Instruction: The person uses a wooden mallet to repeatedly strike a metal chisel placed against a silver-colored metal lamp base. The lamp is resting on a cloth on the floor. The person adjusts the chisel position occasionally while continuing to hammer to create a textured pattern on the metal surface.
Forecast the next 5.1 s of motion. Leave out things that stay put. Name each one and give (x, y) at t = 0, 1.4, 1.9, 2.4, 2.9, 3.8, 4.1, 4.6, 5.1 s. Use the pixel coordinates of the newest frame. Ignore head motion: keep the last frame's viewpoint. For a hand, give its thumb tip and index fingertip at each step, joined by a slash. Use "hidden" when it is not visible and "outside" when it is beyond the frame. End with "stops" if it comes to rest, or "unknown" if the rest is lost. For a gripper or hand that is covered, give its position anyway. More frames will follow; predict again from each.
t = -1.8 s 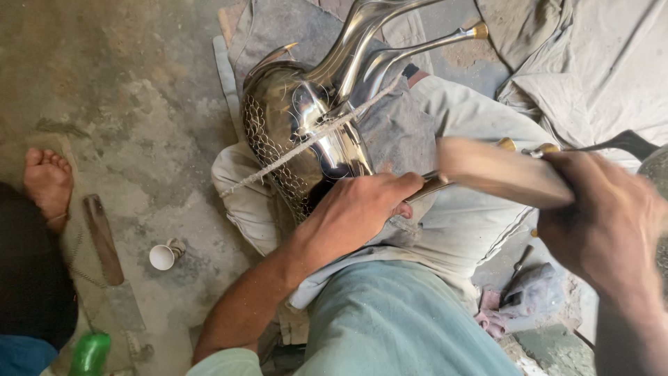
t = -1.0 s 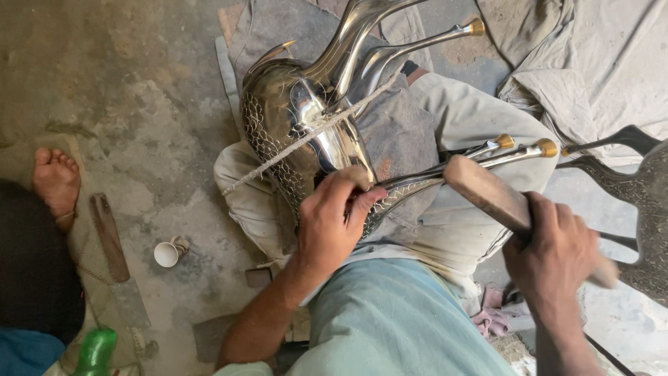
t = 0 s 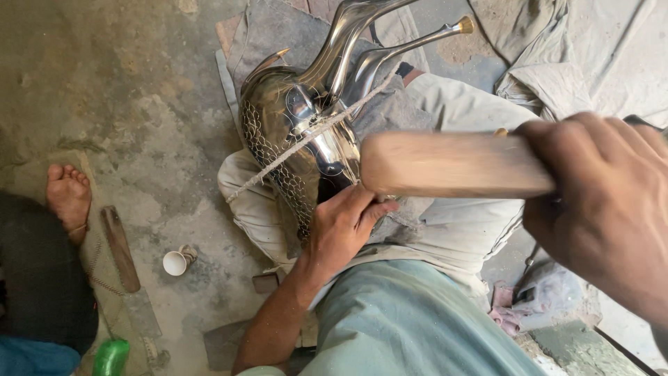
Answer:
wooden mallet: (501, 164) (517, 223) (518, 218) (588, 147) (515, 164) (469, 148) (433, 104) (439, 77) (379, 79)
small chisel: hidden (257, 244) (269, 204) (282, 180) (269, 148) (341, 148) (311, 136) (296, 148) (276, 159)
left hand: (387, 203)/(382, 186) (275, 240)/(256, 230) (285, 204)/(267, 192) (302, 175)/(281, 167) (292, 158)/(278, 141) (315, 154)/(337, 140) (319, 159)/(309, 128) (312, 167)/(294, 141) (297, 162)/(285, 166)
right hand: (536, 185)/(523, 134) (489, 211)/(498, 203) (488, 208)/(499, 199) (522, 190)/(558, 155) (473, 204)/(496, 180) (461, 171)/(492, 133) (471, 128)/(457, 86) (479, 110)/(447, 72) (429, 85)/(392, 47)

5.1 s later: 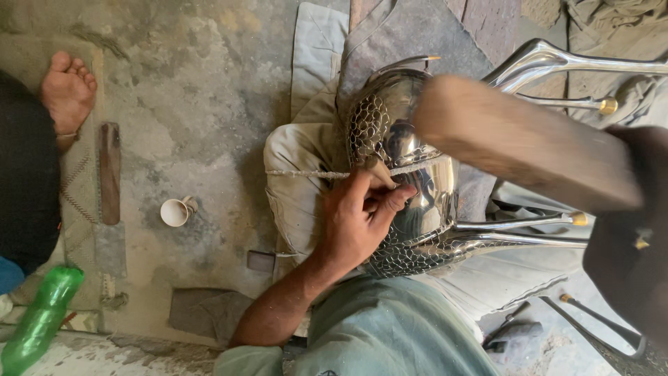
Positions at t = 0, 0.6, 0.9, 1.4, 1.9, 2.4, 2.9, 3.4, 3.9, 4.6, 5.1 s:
wooden mallet: (553, 155) (479, 139) (562, 194) (599, 265) (563, 241) (571, 152) (521, 168) (502, 167) (567, 189) (581, 295) (556, 273)
small chisel: (384, 178) (392, 178) (436, 175) (481, 203) (476, 194) (423, 174) (432, 175) (440, 176) (449, 177) (478, 226) (487, 205)
left hand: (409, 191)/(389, 188) (411, 196)/(396, 185) (435, 204)/(439, 169) (449, 192)/(488, 191) (439, 181)/(479, 183) (431, 201)/(429, 165) (414, 190)/(399, 181) (411, 196)/(394, 191) (450, 203)/(448, 171) (440, 209)/(471, 214) (454, 201)/(496, 194)
right hand: (611, 187)/(598, 137) (565, 171)/(529, 115) (607, 216)/(613, 182) (562, 289)/(634, 267) (554, 270)/(594, 242) (615, 207)/(613, 144) (587, 201)/(578, 120) (529, 174)/(503, 116) (626, 214)/(607, 171) (522, 279)/(555, 269) (529, 289)/(570, 281)

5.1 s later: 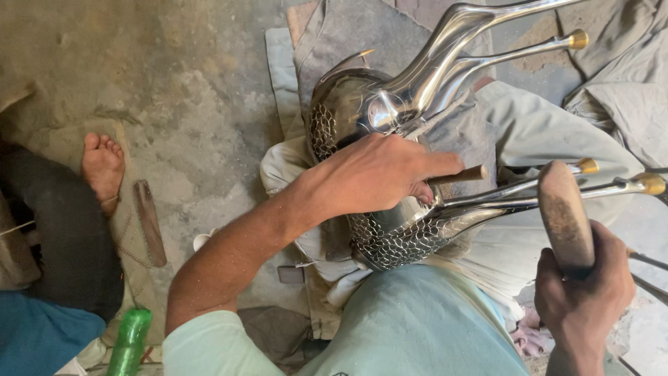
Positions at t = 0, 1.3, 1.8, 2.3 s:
wooden mallet: (568, 228) (454, 116) (548, 126) (548, 218)
small chisel: (455, 175) (365, 176) (426, 154) (468, 175)
left hand: (423, 179)/(461, 162) (389, 183)/(369, 171) (425, 184)/(424, 152) (428, 172)/(457, 160)
right hand: (543, 250)/(584, 234) (539, 152)/(521, 75) (590, 163)/(597, 100) (550, 244)/(571, 218)

